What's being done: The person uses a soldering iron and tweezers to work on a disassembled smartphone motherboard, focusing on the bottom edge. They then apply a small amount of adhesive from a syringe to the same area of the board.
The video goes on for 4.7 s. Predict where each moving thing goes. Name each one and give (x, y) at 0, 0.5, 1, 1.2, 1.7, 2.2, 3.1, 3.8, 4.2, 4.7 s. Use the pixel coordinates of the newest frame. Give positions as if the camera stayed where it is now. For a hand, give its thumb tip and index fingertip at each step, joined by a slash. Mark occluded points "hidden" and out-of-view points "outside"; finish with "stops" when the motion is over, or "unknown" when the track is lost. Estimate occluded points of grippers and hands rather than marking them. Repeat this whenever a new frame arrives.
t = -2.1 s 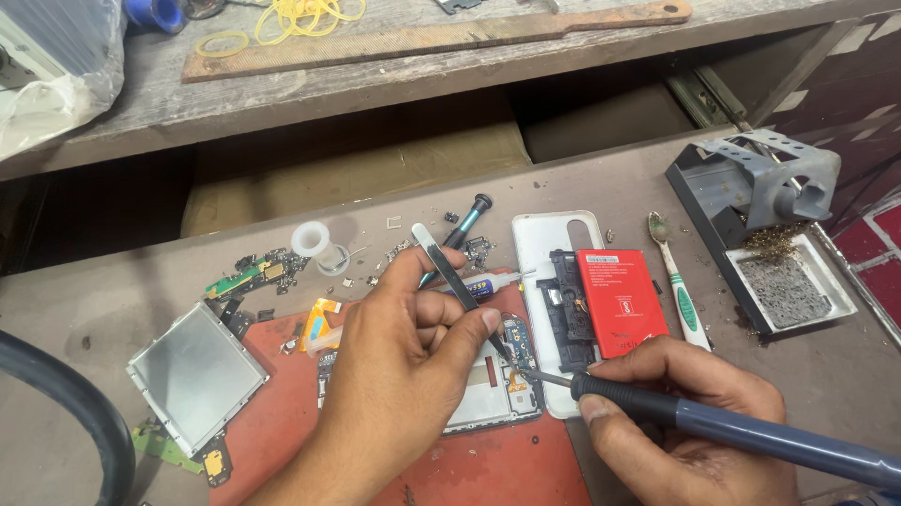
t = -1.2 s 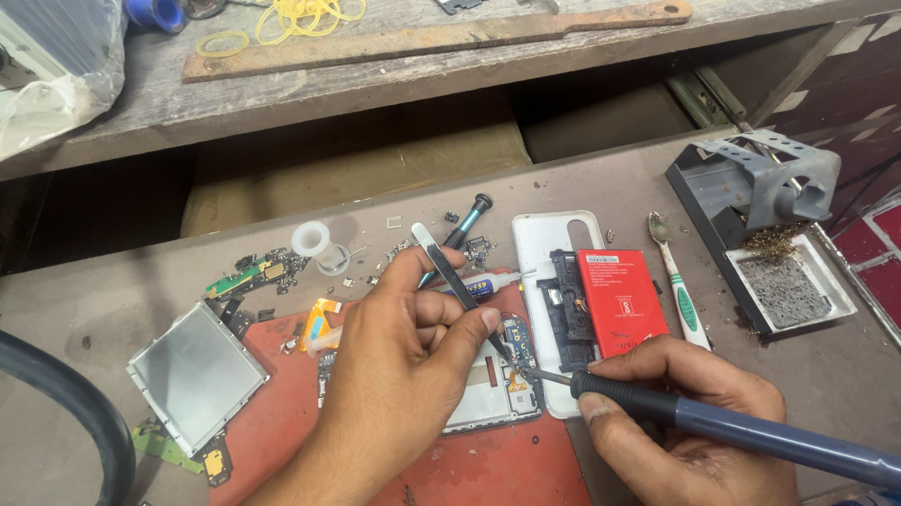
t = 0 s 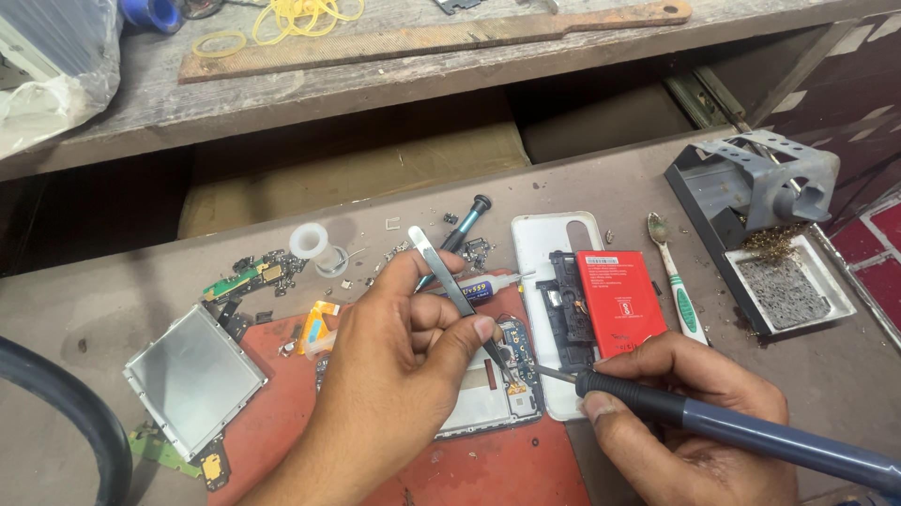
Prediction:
left hand: (482, 324)/(463, 264) (482, 324)/(463, 267) (482, 324)/(463, 268) (481, 323)/(463, 270) (481, 323)/(463, 268) (476, 321)/(458, 262) (480, 326)/(465, 265) (478, 324)/(460, 264) (484, 332)/(472, 275) (483, 338)/(467, 302)

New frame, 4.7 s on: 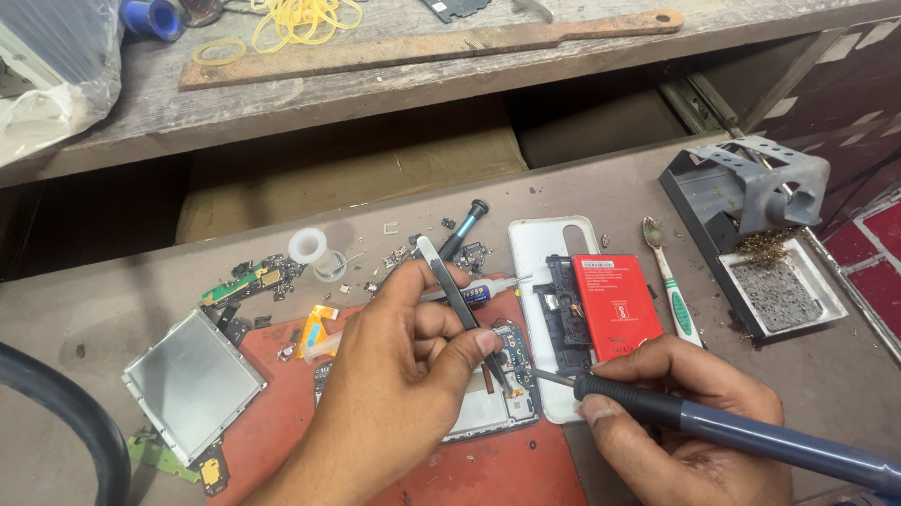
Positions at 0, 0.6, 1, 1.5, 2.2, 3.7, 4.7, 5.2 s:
metal tweezers: (463, 311) (453, 292) (443, 291) (479, 384) hidden (424, 405) (437, 421) (442, 419)
blue-handled soldering iron: (714, 424) (718, 425) (725, 421) (733, 417) (760, 408) (738, 405) (743, 414) (742, 414)
disassembled smartphone with circuit boards: (472, 398) (472, 398) (472, 398) (472, 404) (484, 403) (448, 340) (452, 301) (454, 315)
left hand: (481, 339)/(466, 304) (486, 317)/(469, 261) (437, 340)/(447, 313) (468, 475)/(472, 359) outside/(532, 495) (422, 442)/(422, 361) (410, 432)/(422, 391) (421, 446)/(440, 373)
right hand: (602, 411)/(611, 385) (605, 410)/(615, 387) (618, 400)/(627, 380) (632, 392)/(641, 375) (669, 378)/(667, 363) (663, 381)/(662, 368) (659, 389)/(658, 379) (657, 386)/(656, 377)

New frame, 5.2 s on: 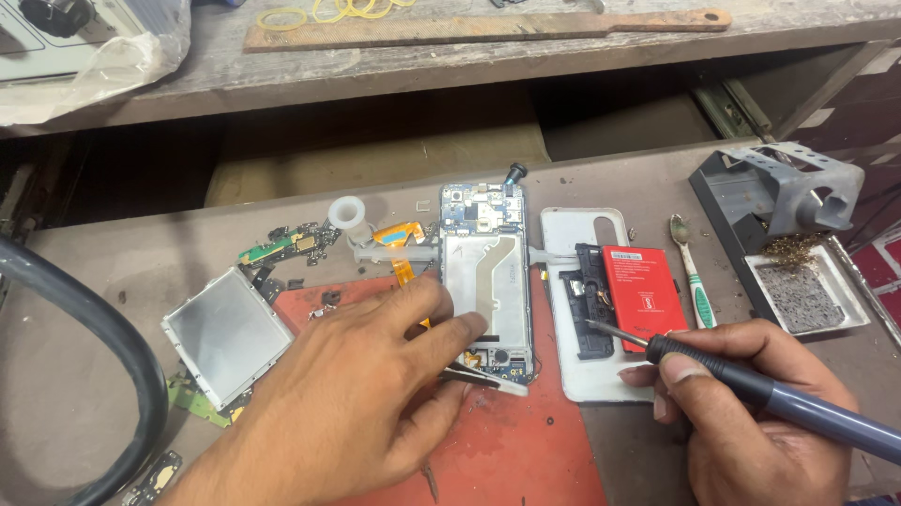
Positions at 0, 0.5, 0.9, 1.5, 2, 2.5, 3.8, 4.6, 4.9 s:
metal tweezers: (472, 375) (464, 301) (416, 280) (410, 332) (419, 350) stops
blue-handled soldering iron: (763, 394) (751, 391) (677, 423) (655, 425) (657, 428) (658, 426) (630, 434) stops
left hand: (450, 399)/(472, 332) (452, 332)/(476, 306) (438, 315)/(447, 274) (440, 360)/(440, 333) (454, 370)/(450, 342) (455, 367)/(455, 342) (448, 372)/(447, 338) (446, 376)/(445, 345) (447, 376)/(444, 345)
right hand: (679, 364)/(678, 355) (668, 368)/(669, 356) (609, 401)/(613, 368) (583, 402)/(594, 382) (584, 404)/(595, 385) (583, 404)/(594, 385) (565, 416)/(586, 394) stops

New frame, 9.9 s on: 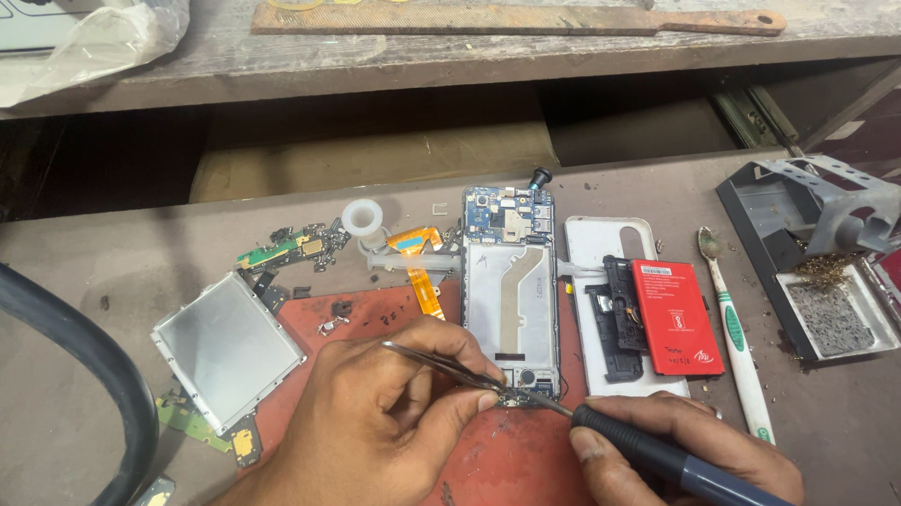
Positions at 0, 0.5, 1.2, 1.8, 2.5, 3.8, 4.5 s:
blue-handled soldering iron: (673, 461) (673, 461) (673, 463) (676, 466) (674, 464) (656, 464) (654, 466)
right hand: (590, 436)/(609, 411) (591, 437)/(610, 412) (592, 438)/(612, 413) (595, 439)/(613, 416) (591, 437)/(610, 415) (574, 443)/(596, 415) (574, 445)/(594, 415)

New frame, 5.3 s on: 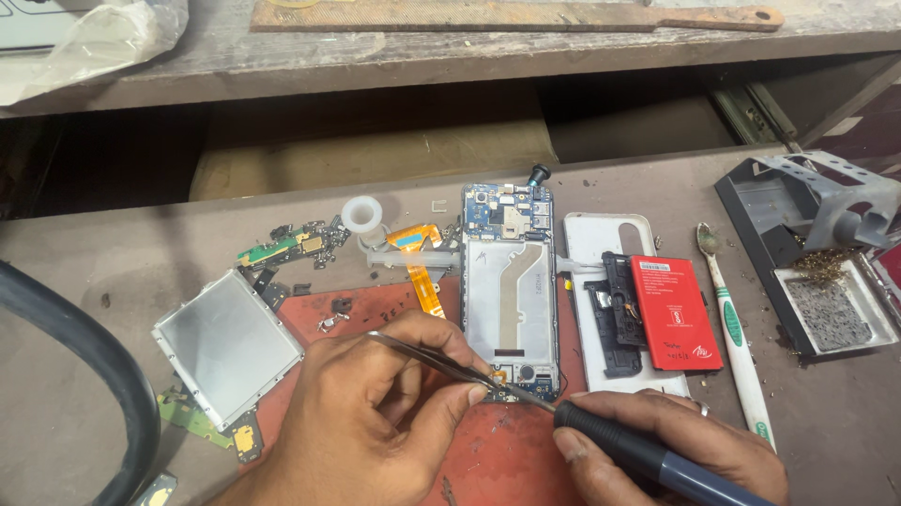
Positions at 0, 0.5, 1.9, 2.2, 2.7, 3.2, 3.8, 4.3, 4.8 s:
left hand: (468, 399)/(465, 366) (468, 398)/(463, 363) (459, 402)/(461, 367) (467, 399)/(466, 367) (465, 400)/(464, 368) (465, 401)/(464, 366) (467, 399)/(457, 385) (462, 400)/(460, 361) (465, 401)/(463, 363)
right hand: (574, 442)/(593, 405) (574, 439)/(594, 405) (585, 438)/(608, 415) stops

